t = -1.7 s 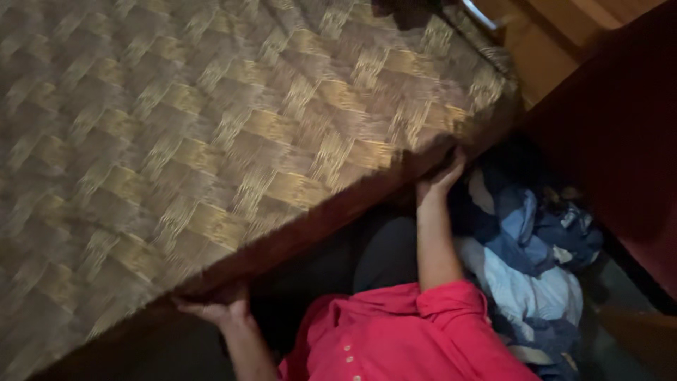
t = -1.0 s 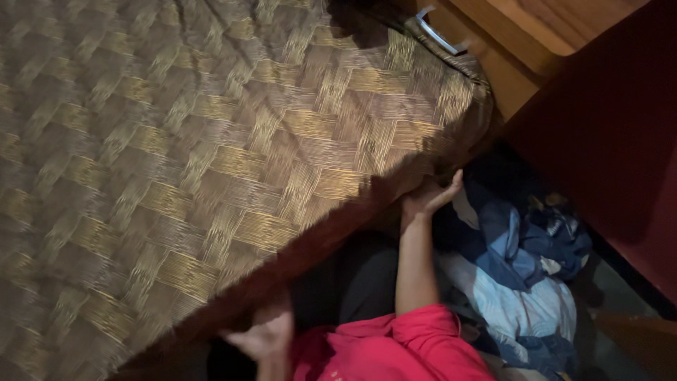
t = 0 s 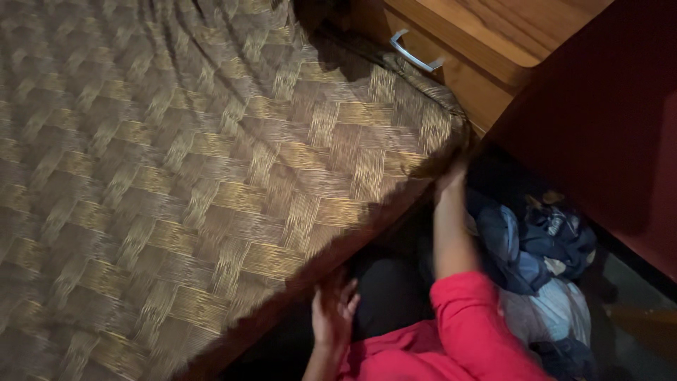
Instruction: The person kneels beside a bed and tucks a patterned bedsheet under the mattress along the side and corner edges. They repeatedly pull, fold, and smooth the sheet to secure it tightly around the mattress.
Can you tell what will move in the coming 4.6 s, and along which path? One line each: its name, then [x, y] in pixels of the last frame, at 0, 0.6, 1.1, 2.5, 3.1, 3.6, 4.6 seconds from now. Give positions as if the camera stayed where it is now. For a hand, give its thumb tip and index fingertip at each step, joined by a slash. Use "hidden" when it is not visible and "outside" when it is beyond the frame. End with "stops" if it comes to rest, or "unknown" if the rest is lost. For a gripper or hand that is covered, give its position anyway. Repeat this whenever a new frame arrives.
brown and gold patterned bedsheet: [180, 169] [204, 161] [224, 161] [196, 167] [168, 195] [140, 218] [139, 232]
left hand: [320, 286]/[333, 266] [448, 216]/[430, 178] [456, 183]/[450, 168] [385, 204]/[383, 171] [381, 198]/[381, 175] [298, 289]/[273, 276] [267, 313]/[253, 289]
right hand: [467, 138]/[454, 126] [459, 130]/[444, 126] [457, 127]/[438, 126] [421, 117]/[437, 100] [401, 111]/[431, 108] [419, 132]/[436, 114] [420, 131]/[439, 114]

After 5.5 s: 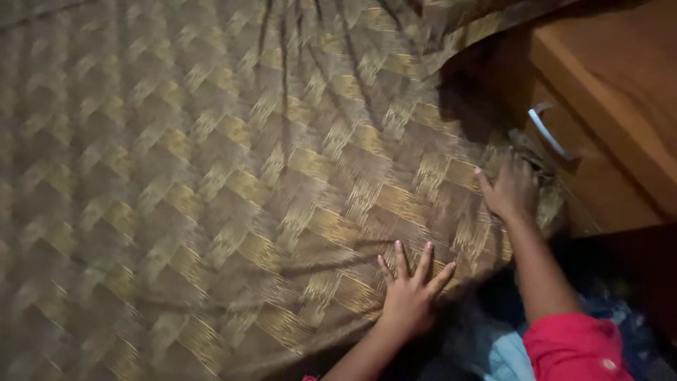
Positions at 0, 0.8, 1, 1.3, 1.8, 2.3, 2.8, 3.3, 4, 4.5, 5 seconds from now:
brown and gold patterned bedsheet: [212, 180] [176, 165] [181, 166] [241, 119] [241, 119] [241, 119] [241, 119] [241, 119] [241, 119] [241, 119] [337, 101]
brown and gold patterned pillow: [481, 19] [481, 19] [481, 19] [481, 19] [481, 19] [481, 19] [481, 19] [494, 59] [263, 82] [160, 189] [205, 172]
left hand: [435, 306]/[454, 263] [416, 355]/[436, 295] [423, 375]/[441, 309] [427, 365]/[435, 316] [456, 266]/[458, 241] [451, 152]/[451, 159] [362, 102]/[375, 115] [406, 72]/[423, 73] [203, 134]/[218, 118] [244, 165]/[249, 156] [393, 162]/[387, 147]
right hand: [477, 172]/[514, 149] [475, 266]/[488, 234] [483, 261]/[509, 226] [474, 264]/[511, 232] [485, 262]/[509, 225] [489, 253]/[519, 218] [497, 203]/[504, 194] [515, 173]/[503, 166] [371, 187]/[355, 188] [319, 183]/[318, 171] [495, 157]/[498, 146]

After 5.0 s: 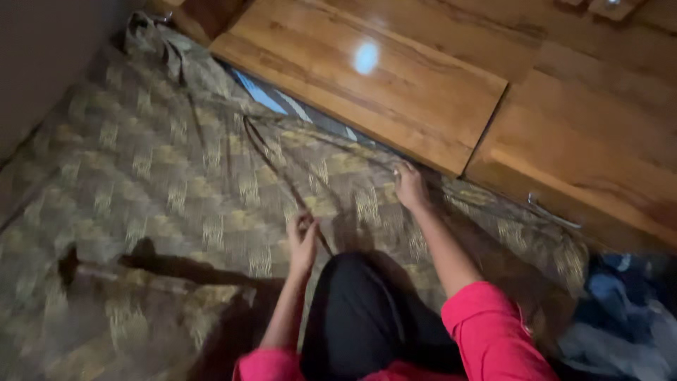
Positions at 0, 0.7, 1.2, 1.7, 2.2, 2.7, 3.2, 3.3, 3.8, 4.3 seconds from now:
brown and gold patterned bedsheet: [227, 206] [243, 211] [250, 193] [267, 194] [273, 206] [286, 208] [289, 214] [290, 212] [288, 213] [296, 212]
left hand: [312, 223]/[303, 213] [345, 162]/[350, 150] [355, 152]/[345, 119] [416, 197]/[413, 177] [419, 193]/[405, 173] [422, 188]/[408, 169] [425, 187]/[408, 167] [426, 189]/[408, 170] [429, 198]/[415, 173] [447, 187]/[434, 171]
right hand: [397, 173]/[395, 164] [398, 178]/[398, 167] [395, 187]/[394, 168] [451, 196]/[451, 181] [464, 195]/[466, 189] [448, 201]/[455, 182] [448, 194]/[462, 191] [449, 192]/[461, 188] [435, 200]/[455, 185] [477, 206]/[482, 190]

